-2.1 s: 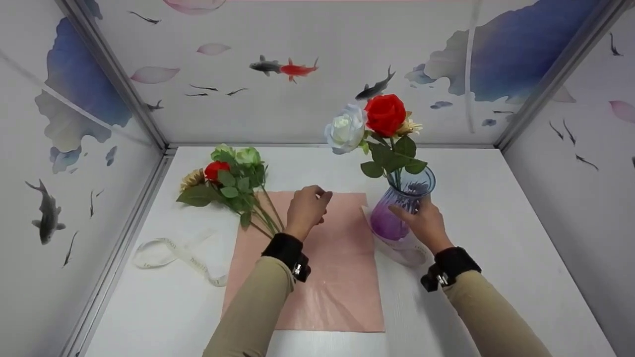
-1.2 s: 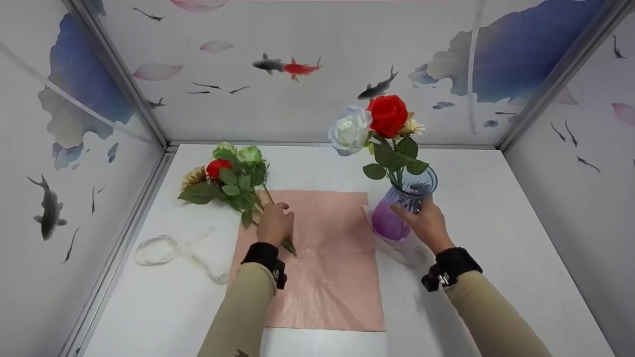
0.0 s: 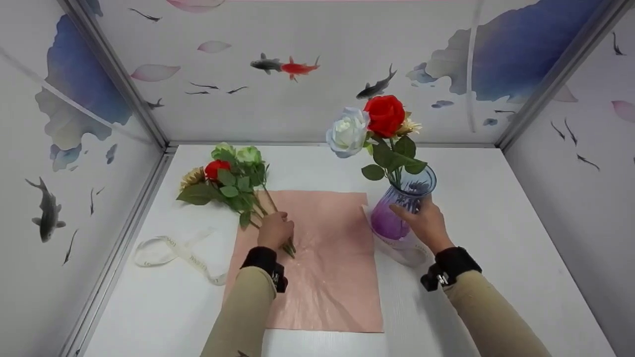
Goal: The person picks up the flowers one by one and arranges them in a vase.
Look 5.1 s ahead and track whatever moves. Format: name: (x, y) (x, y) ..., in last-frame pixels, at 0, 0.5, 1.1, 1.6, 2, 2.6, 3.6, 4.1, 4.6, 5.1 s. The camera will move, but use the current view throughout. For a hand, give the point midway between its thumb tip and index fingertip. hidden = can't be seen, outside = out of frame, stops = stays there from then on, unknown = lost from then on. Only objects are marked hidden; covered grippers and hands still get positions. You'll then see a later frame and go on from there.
green rose with stem: (256, 173) (259, 174) (262, 176) (276, 170) (304, 178) (320, 239) (318, 240) (318, 240) (316, 239) (327, 230)

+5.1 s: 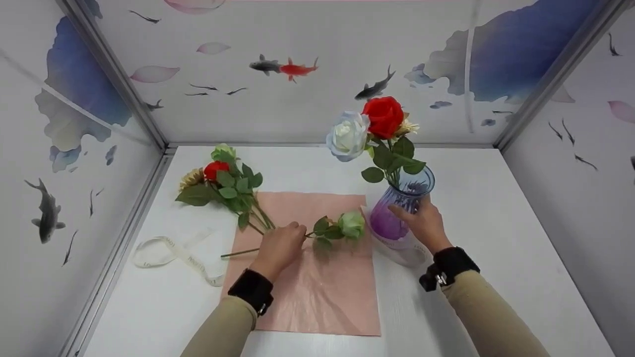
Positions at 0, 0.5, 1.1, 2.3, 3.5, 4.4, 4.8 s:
green rose with stem: (326, 231) (338, 204) (308, 194) (266, 169) (320, 172) (361, 177) (369, 173)
left hand: (306, 237) (320, 220) (317, 206) (312, 186) (360, 178) (379, 182) (382, 181)

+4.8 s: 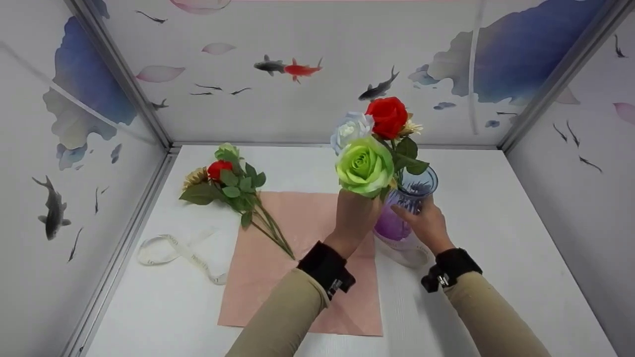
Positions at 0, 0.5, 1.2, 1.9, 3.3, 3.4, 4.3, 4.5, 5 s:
green rose with stem: (372, 174) (376, 167) (371, 139) (370, 126) (384, 165) stops
left hand: (386, 181) (387, 177) (391, 165) (392, 161) (371, 194) (362, 195) (298, 207) (291, 210) (288, 218)

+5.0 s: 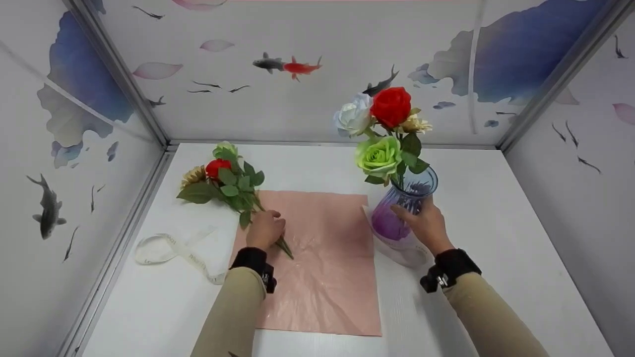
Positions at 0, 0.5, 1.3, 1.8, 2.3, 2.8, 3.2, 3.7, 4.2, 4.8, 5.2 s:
red rose with stem: (231, 187) (231, 187) (231, 187) (230, 189) (229, 188) (228, 191) (231, 191) (234, 190) (230, 185) (246, 178) (264, 169)
left hand: (287, 217) (289, 225) (272, 214) (262, 211) (263, 210) (254, 204) (251, 204) (246, 201) (250, 197) (268, 186) (288, 180)

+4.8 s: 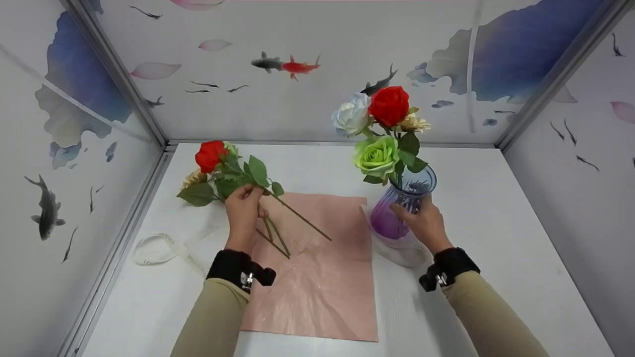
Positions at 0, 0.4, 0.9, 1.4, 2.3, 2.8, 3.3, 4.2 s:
red rose with stem: (244, 178) (263, 169) (283, 167) (300, 164) (332, 173) (349, 178) (372, 183) (371, 167)
left hand: (267, 186) (286, 180) (312, 180) (325, 172) unknown

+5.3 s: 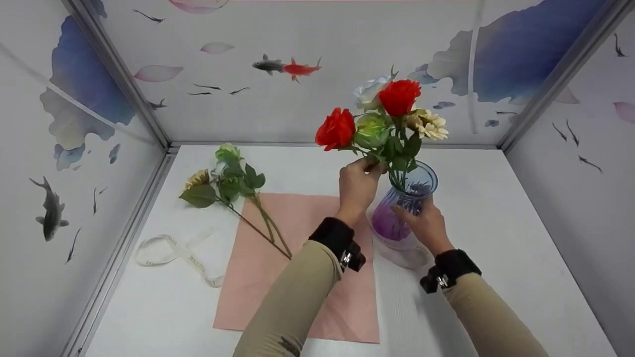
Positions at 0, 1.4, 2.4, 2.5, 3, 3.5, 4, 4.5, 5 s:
left hand: (388, 164) (392, 187) (340, 195) (334, 197) (307, 203) (283, 213) (265, 219) (259, 229) (257, 232)

